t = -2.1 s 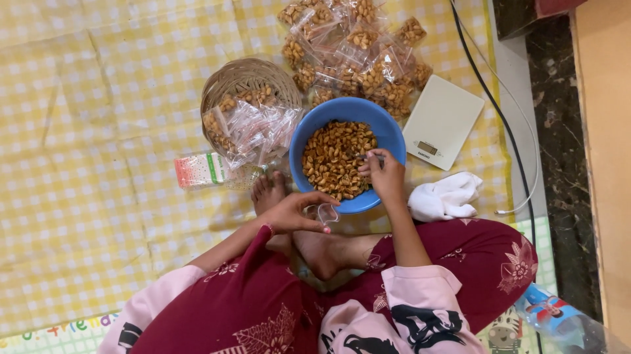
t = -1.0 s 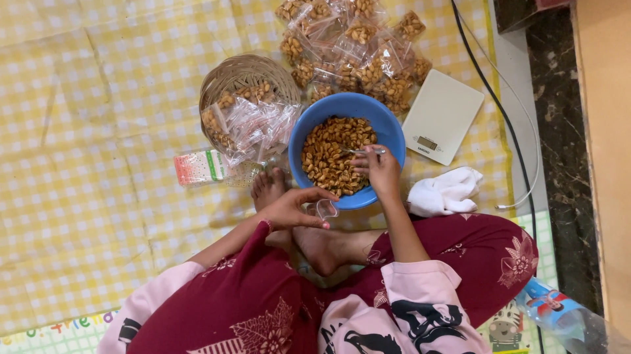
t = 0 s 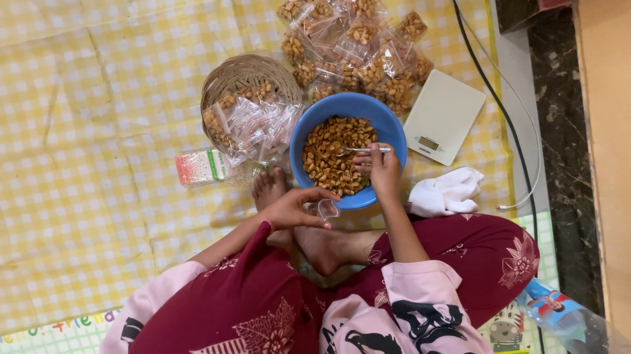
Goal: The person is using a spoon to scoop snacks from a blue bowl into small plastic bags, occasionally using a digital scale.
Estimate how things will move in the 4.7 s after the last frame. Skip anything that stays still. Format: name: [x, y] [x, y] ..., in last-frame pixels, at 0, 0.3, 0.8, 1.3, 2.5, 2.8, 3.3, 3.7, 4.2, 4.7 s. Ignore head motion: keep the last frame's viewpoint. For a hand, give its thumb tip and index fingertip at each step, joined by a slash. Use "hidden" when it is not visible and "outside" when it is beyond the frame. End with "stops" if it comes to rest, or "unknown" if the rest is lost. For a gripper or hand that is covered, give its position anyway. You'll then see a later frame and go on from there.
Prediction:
metal spoon: [361, 150] [359, 149] [357, 152] [358, 153] [381, 162] [378, 177] [360, 194] [395, 162] [368, 150] [361, 152]
small clear zip bag: [325, 208] [326, 208] [325, 209] [325, 209] [327, 193] [327, 188] [325, 186] [320, 178] [319, 173] [316, 171]
left hand: [329, 228]/[338, 200] [328, 228]/[338, 200] [329, 226]/[339, 200] [329, 224]/[338, 198] [331, 212]/[336, 181] [334, 207]/[336, 172] [329, 204]/[336, 169] [330, 194]/[330, 165] [330, 188]/[329, 157] [327, 186]/[323, 155]
right hand: [377, 144]/[370, 146] [374, 145]/[366, 147] [370, 146]/[364, 148] [371, 145]/[365, 149] [408, 151]/[398, 157] [401, 165]/[393, 173] [365, 186]/[366, 191] [409, 155]/[408, 157] [378, 144]/[372, 148] [372, 147]/[366, 149]

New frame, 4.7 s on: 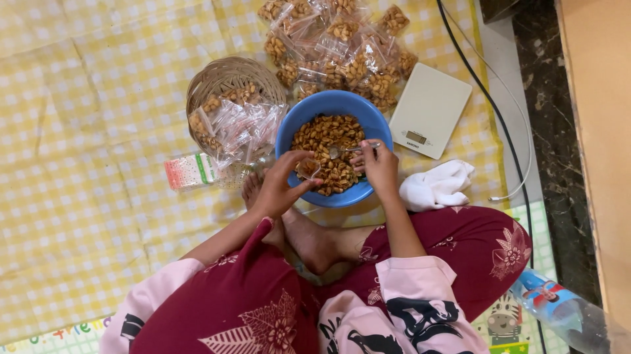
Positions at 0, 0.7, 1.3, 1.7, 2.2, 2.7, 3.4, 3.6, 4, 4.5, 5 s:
metal spoon: [353, 148] [351, 172] [379, 155] [352, 155] [355, 150] [349, 164] [333, 167] [352, 152] [368, 140] [378, 162] [373, 161]
right hand: [363, 144]/[358, 146] [369, 167]/[366, 171] [391, 149]/[396, 152] [355, 163]/[354, 158] [367, 155]/[362, 148] [361, 169]/[357, 165] [342, 172]/[336, 166] [362, 158]/[357, 153] [377, 148]/[377, 148] [385, 165]/[388, 168] [389, 166]/[401, 162]

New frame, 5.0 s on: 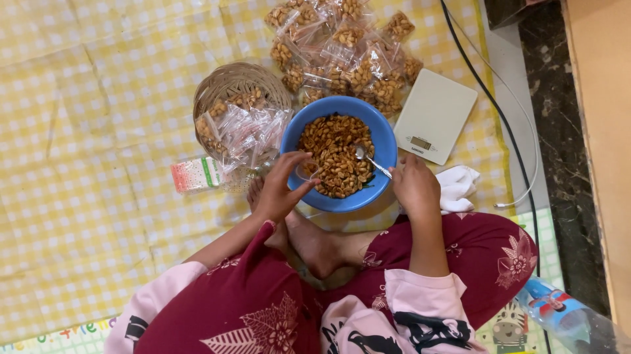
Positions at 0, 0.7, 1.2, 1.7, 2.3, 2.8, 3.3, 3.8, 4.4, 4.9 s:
small clear zip bag: [309, 170] [327, 187] [326, 188] [344, 197] [446, 106] [440, 104] [440, 104] [440, 104] [450, 104] [334, 174]
left hand: [318, 182]/[312, 154] [327, 208]/[336, 172] [327, 210]/[332, 172] [325, 216]/[334, 179] [302, 224]/[297, 231] [299, 224]/[296, 230] [298, 218]/[295, 227] [296, 219]/[293, 226] [302, 225]/[300, 216] [320, 214]/[316, 162]
right hand: [391, 169]/[404, 166] [338, 204]/[333, 181] [336, 201]/[336, 182] [357, 206]/[355, 202] [453, 113]/[457, 109] [435, 136]/[438, 131] [460, 174]/[461, 179] [440, 162]/[435, 140] [453, 113]/[456, 111] [339, 185]/[347, 186]

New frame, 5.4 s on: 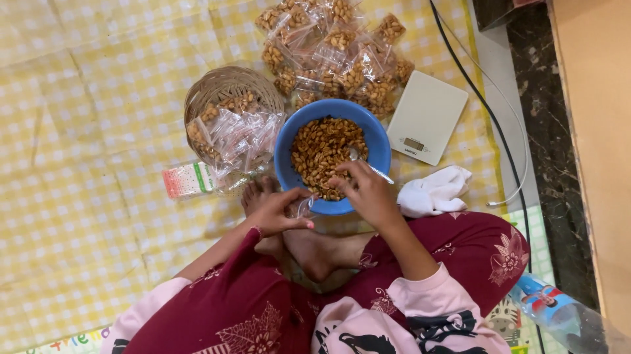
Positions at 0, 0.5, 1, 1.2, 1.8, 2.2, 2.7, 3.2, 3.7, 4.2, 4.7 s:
metal spoon: [370, 166] [361, 160] [349, 153] [343, 155] [348, 160] [323, 184] [369, 165] [376, 168] stops
small clear zip bag: [301, 206] [303, 208] [304, 209] [304, 208] [296, 187] [296, 186] [296, 188] [302, 192] [324, 190] [441, 116] [435, 115]
left hand: [311, 228]/[311, 199] [310, 227]/[316, 189] [311, 232]/[318, 194] [312, 229]/[318, 195] [309, 204]/[303, 175] [309, 200]/[297, 173] [309, 202]/[302, 172] [309, 206]/[308, 178] [311, 213]/[307, 173] [299, 227]/[300, 234] [300, 224]/[298, 234]
right hand: [333, 180]/[338, 171] [367, 162]/[364, 160] [363, 157]/[352, 151] [357, 160]/[348, 156] [357, 165]/[352, 161] [339, 193]/[330, 187] [381, 180]/[376, 167] [341, 181]/[340, 173] [341, 186]/[338, 185] [455, 119]/[460, 114] [428, 142]/[434, 133]

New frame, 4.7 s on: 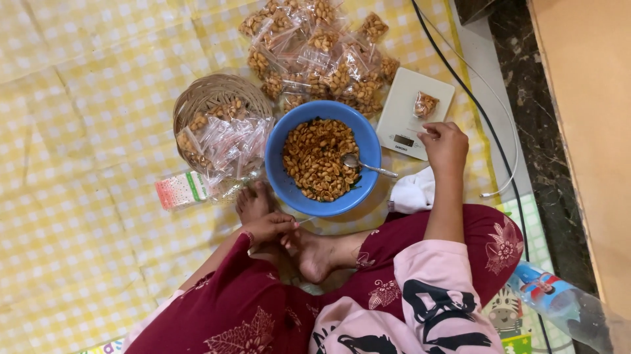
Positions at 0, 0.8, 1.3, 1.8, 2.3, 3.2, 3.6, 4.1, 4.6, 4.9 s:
small clear zip bag: [423, 109] [423, 109] [423, 109] [423, 109] [432, 109] [315, 185] [317, 188] [309, 196] [312, 194] [313, 190]
left hand: [297, 226]/[296, 236] [298, 226]/[296, 236] [300, 227]/[296, 238] [298, 228]/[296, 239] [261, 177]/[247, 183] [314, 192]/[312, 189] [312, 190]/[314, 189] [308, 190]/[310, 187] [305, 189]/[307, 186] [305, 182]/[309, 181]
right hand: [420, 137]/[424, 128] [433, 162]/[425, 153] [422, 162]/[418, 146] [425, 164]/[419, 151] [427, 128]/[435, 112] [319, 193]/[326, 154] [324, 190]/[325, 170] [314, 188]/[314, 183] [313, 184]/[313, 182] [320, 179]/[319, 179]

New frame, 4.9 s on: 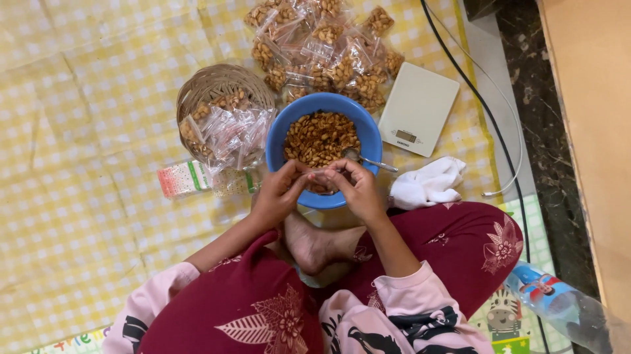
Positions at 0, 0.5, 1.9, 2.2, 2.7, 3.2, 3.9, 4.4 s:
small clear zip bag: [320, 182] [318, 187] [346, 71] stops
small clear zip bag: [191, 129] [191, 129] [192, 132] [183, 138] [288, 161] [313, 186] stops
left hand: [313, 174]/[317, 173] [316, 182]/[317, 175] [208, 135]/[186, 124] [178, 138]/[182, 135] [281, 169]/[279, 161] [316, 195]/[312, 188] [298, 168]/[299, 174] [318, 195]/[314, 184]
right hand: [328, 171]/[327, 172] [326, 178]/[327, 179] [376, 70]/[386, 61] [378, 92]/[388, 75] [323, 191]/[327, 163] [304, 210]/[313, 167] [305, 202]/[316, 163] [305, 201]/[313, 166]

